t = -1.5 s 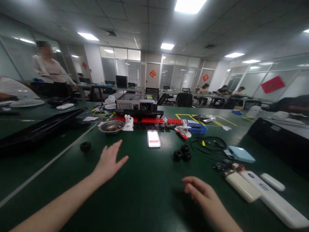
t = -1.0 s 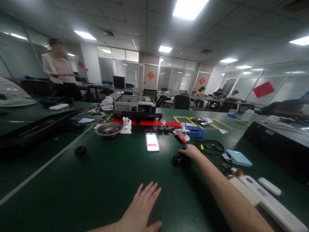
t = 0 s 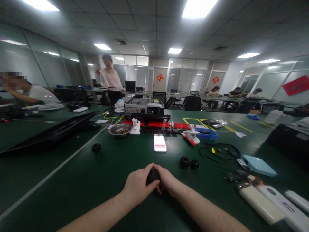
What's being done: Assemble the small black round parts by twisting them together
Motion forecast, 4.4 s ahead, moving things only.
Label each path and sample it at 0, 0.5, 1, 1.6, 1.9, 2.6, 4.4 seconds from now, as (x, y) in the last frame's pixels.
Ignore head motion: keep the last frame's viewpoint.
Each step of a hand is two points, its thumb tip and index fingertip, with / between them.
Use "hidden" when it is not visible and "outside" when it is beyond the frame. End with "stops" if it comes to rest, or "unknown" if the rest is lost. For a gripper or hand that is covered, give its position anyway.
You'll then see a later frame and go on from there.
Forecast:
black round threaded fitting: (153, 177) (158, 164) (164, 173) (155, 175) (158, 170) stops
left hand: (157, 180)/(153, 163) (156, 157)/(160, 165) (166, 180)/(162, 168) (154, 162)/(154, 176) (159, 170)/(157, 165) (149, 158)/(153, 169) (157, 165)/(158, 167)
right hand: (155, 163)/(152, 177) (161, 160)/(161, 164) (166, 159)/(163, 180) (153, 179)/(154, 167) (162, 161)/(158, 172) (157, 179)/(154, 164) (164, 166)/(165, 150)

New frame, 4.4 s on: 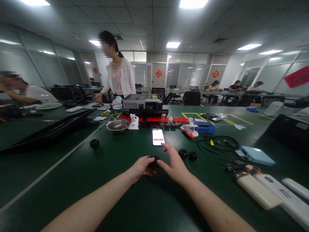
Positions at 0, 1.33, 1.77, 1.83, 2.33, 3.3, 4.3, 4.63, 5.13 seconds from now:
black round threaded fitting: (153, 162) (153, 159) (160, 164) (162, 165) (159, 170) (161, 169) (159, 166) (156, 163) (158, 165)
left hand: (154, 158)/(156, 160) (155, 160)/(153, 154) (159, 166)/(161, 159) (157, 162)/(162, 162) (164, 170)/(163, 163) (163, 172)/(162, 162) (159, 162)/(161, 163) (159, 165)/(159, 159) (161, 169)/(161, 159)

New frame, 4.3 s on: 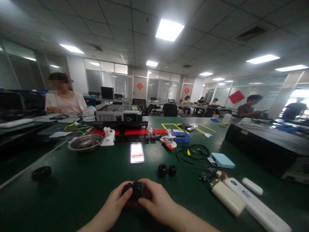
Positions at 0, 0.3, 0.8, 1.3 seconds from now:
left hand: (134, 187)/(137, 186) (134, 190)/(135, 182) (136, 196)/(137, 181) (136, 207)/(140, 186)
right hand: (141, 200)/(138, 186) (141, 189)/(141, 182) (138, 198)/(143, 195) (146, 179)/(144, 202)

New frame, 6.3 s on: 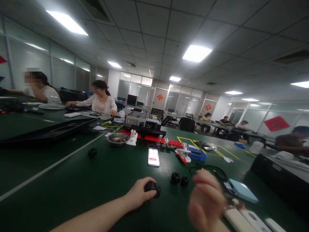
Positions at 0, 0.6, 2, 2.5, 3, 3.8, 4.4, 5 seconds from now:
black round threaded fitting: (153, 189) (152, 181) (152, 185) (153, 183) (151, 182) (152, 183) stops
left hand: (155, 193)/(156, 185) (155, 182)/(155, 177) (155, 179)/(154, 183) (155, 188)/(156, 178) (155, 182)/(154, 179) (155, 183)/(154, 178) (156, 196)/(156, 176) (154, 190)/(156, 180)
right hand: (173, 184)/(173, 174) (158, 182)/(156, 192) (156, 195)/(156, 183) (159, 183)/(160, 193) (155, 192)/(156, 184) (155, 192)/(156, 184) (158, 186)/(157, 189) (160, 183)/(158, 193)

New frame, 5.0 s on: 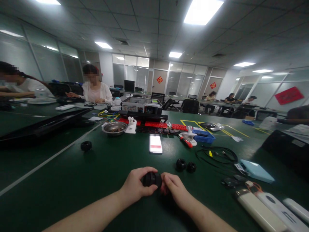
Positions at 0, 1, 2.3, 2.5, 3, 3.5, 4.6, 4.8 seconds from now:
left hand: (155, 186)/(157, 172) (156, 188)/(157, 173) (155, 173)/(155, 174) (156, 174)/(155, 174) (159, 187)/(158, 174) (157, 178)/(157, 175) (156, 185)/(157, 173) (155, 188)/(158, 172)
right hand: (162, 176)/(161, 187) (161, 182)/(164, 190) (158, 188)/(158, 178) (158, 189)/(158, 175) (161, 175)/(162, 188) (158, 185)/(161, 177) (161, 179)/(162, 188) (163, 175)/(163, 191)

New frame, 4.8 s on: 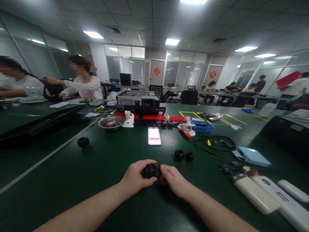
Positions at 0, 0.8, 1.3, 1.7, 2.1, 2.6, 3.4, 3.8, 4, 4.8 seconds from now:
left hand: (153, 178)/(155, 163) (154, 176)/(155, 164) (153, 169)/(154, 162) (153, 173)/(154, 163) (153, 172)/(154, 162) (153, 173)/(154, 166) (152, 166)/(152, 162) (153, 173)/(154, 162) (153, 165)/(154, 165) (154, 169)/(155, 164)
right hand: (161, 165)/(161, 180) (157, 175)/(159, 174) (156, 178)/(156, 170) (157, 170)/(158, 176) (155, 175)/(158, 180) (159, 169)/(158, 180) (157, 173)/(157, 173) (156, 170)/(158, 177) (156, 181)/(156, 169) (154, 179)/(158, 176)

